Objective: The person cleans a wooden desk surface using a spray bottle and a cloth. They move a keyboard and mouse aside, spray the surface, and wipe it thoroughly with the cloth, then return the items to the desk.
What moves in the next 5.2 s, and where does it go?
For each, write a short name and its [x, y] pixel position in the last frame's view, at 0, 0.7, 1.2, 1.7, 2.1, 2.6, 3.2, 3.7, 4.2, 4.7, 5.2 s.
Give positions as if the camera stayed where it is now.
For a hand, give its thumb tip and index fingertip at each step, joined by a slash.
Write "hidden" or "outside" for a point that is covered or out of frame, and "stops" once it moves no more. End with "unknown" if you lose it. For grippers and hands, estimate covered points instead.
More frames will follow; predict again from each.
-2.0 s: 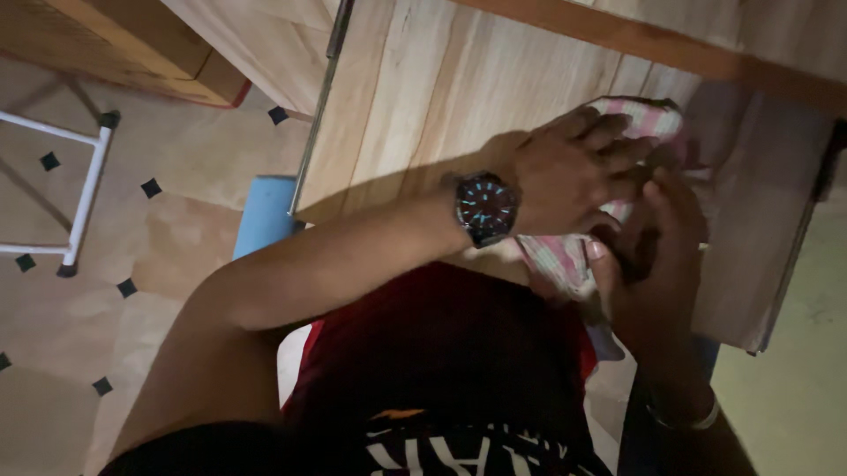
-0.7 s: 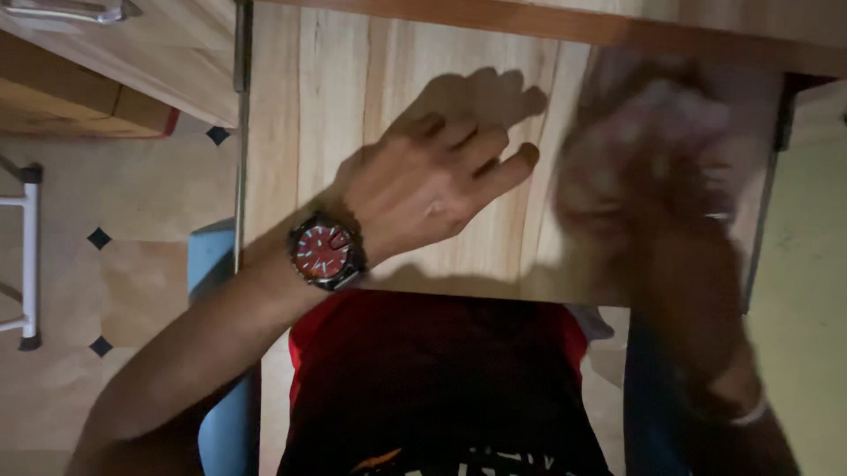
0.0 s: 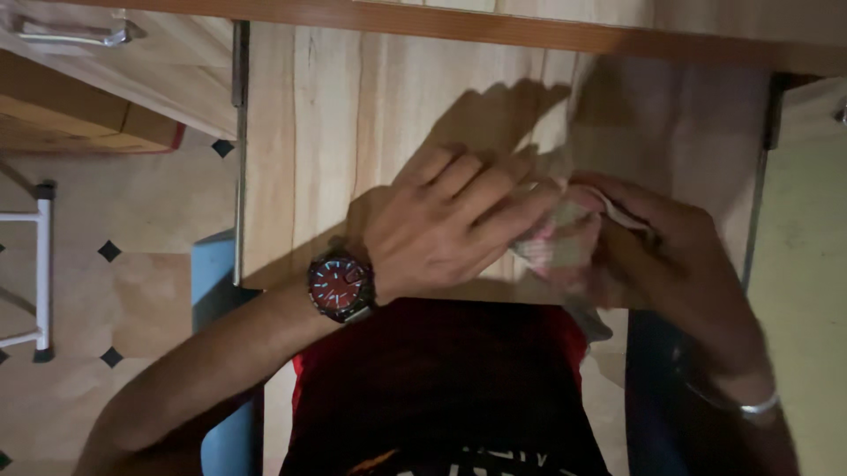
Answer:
pink and white checked cloth: [562, 235] [554, 199] [755, 212] [548, 228] [495, 240] [440, 222] [316, 262] [318, 120] [368, 56] [394, 209] [352, 157]
left hand: [511, 229]/[535, 184] [546, 261]/[559, 159] [522, 230]/[608, 164] [537, 237]/[577, 160] [481, 268]/[494, 203] [464, 268]/[486, 226] [311, 269]/[298, 221] [349, 136]/[317, 82] [378, 46]/[358, 33] [423, 234]/[421, 176] [368, 200]/[361, 131]
right hand: [599, 229]/[582, 179] [529, 239]/[540, 179] [708, 220]/[713, 166] [537, 265]/[579, 193] [485, 281]/[498, 202] [482, 274]/[479, 248] [480, 272]/[466, 253] [476, 274]/[460, 255] [479, 278]/[460, 256] [486, 280]/[467, 258] [482, 291]/[464, 273]

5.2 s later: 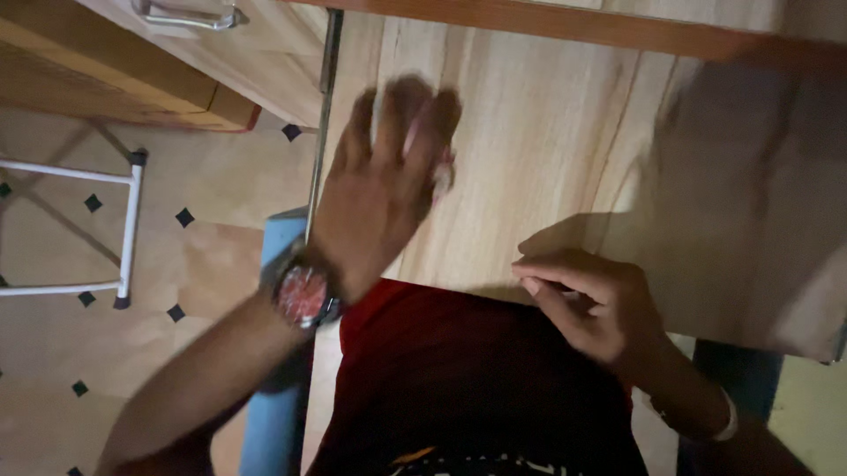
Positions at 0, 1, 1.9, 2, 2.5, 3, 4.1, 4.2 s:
pink and white checked cloth: [417, 139] [515, 174] [444, 57] [432, 39] [377, 188] [434, 117] [370, 115] [373, 112]
left hand: [427, 184]/[430, 114] [529, 205]/[554, 160] [398, 204]/[391, 130] [401, 212]/[395, 136] [322, 185]/[321, 115] [335, 178]/[320, 104] [344, 183]/[318, 103] [343, 184]/[322, 104]
right hand: [536, 286]/[519, 266] [537, 303]/[524, 286] [444, 112]/[423, 54] [429, 75]/[412, 10] [391, 253]/[367, 229] [472, 170]/[415, 137] [398, 180]/[382, 144] [397, 174]/[381, 143]

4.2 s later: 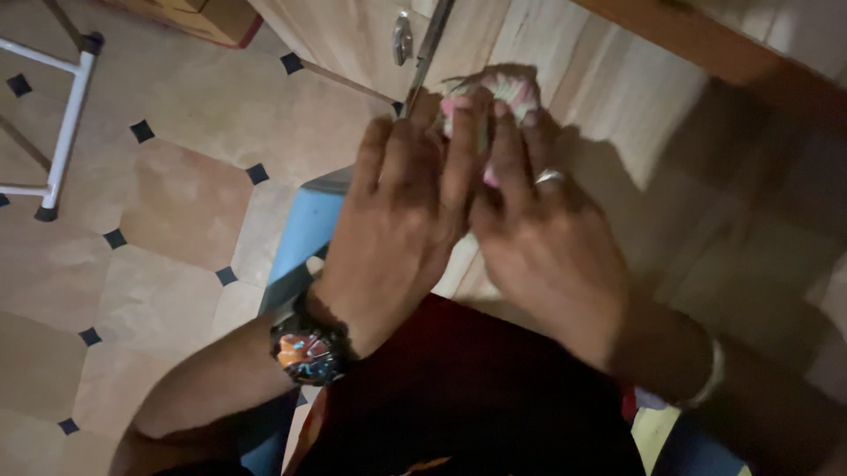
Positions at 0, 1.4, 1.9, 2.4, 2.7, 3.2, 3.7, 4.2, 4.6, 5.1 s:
pink and white checked cloth: [492, 116] [529, 59] [542, 87] [532, 186] [512, 72] [476, 51] [509, 232] [535, 235] [541, 95] [614, 166]
left hand: [441, 187]/[454, 99] [429, 206]/[445, 118] [434, 219]/[449, 141] [448, 215]/[454, 143] [444, 219]/[454, 143] [439, 216]/[459, 145] [456, 221]/[465, 147] [521, 270]/[553, 206] [533, 104]/[542, 10] [600, 183]/[647, 143]
right hand: [490, 184]/[481, 148] [518, 124]/[521, 51] [499, 143]/[525, 84] [499, 233]/[510, 175] [484, 131]/[498, 69] [491, 128]/[457, 62] [547, 283]/[497, 248] [582, 306]/[579, 256] [598, 311]/[596, 271] [658, 312]/[654, 280]

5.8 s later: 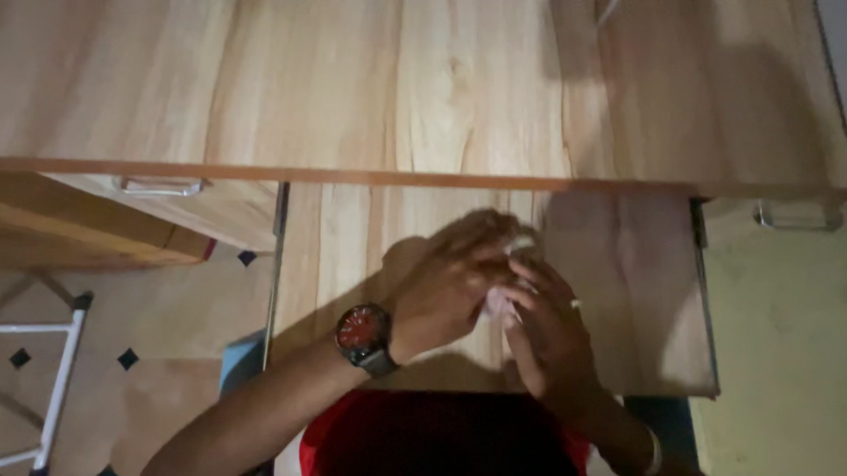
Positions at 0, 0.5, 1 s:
pink and white checked cloth: [506, 275] [486, 260] [475, 229]
left hand: [489, 291]/[523, 287] [455, 283]/[461, 248] [414, 273]/[440, 210]
right hand: [511, 319]/[505, 289] [477, 326]/[474, 276] [448, 288]/[461, 242]

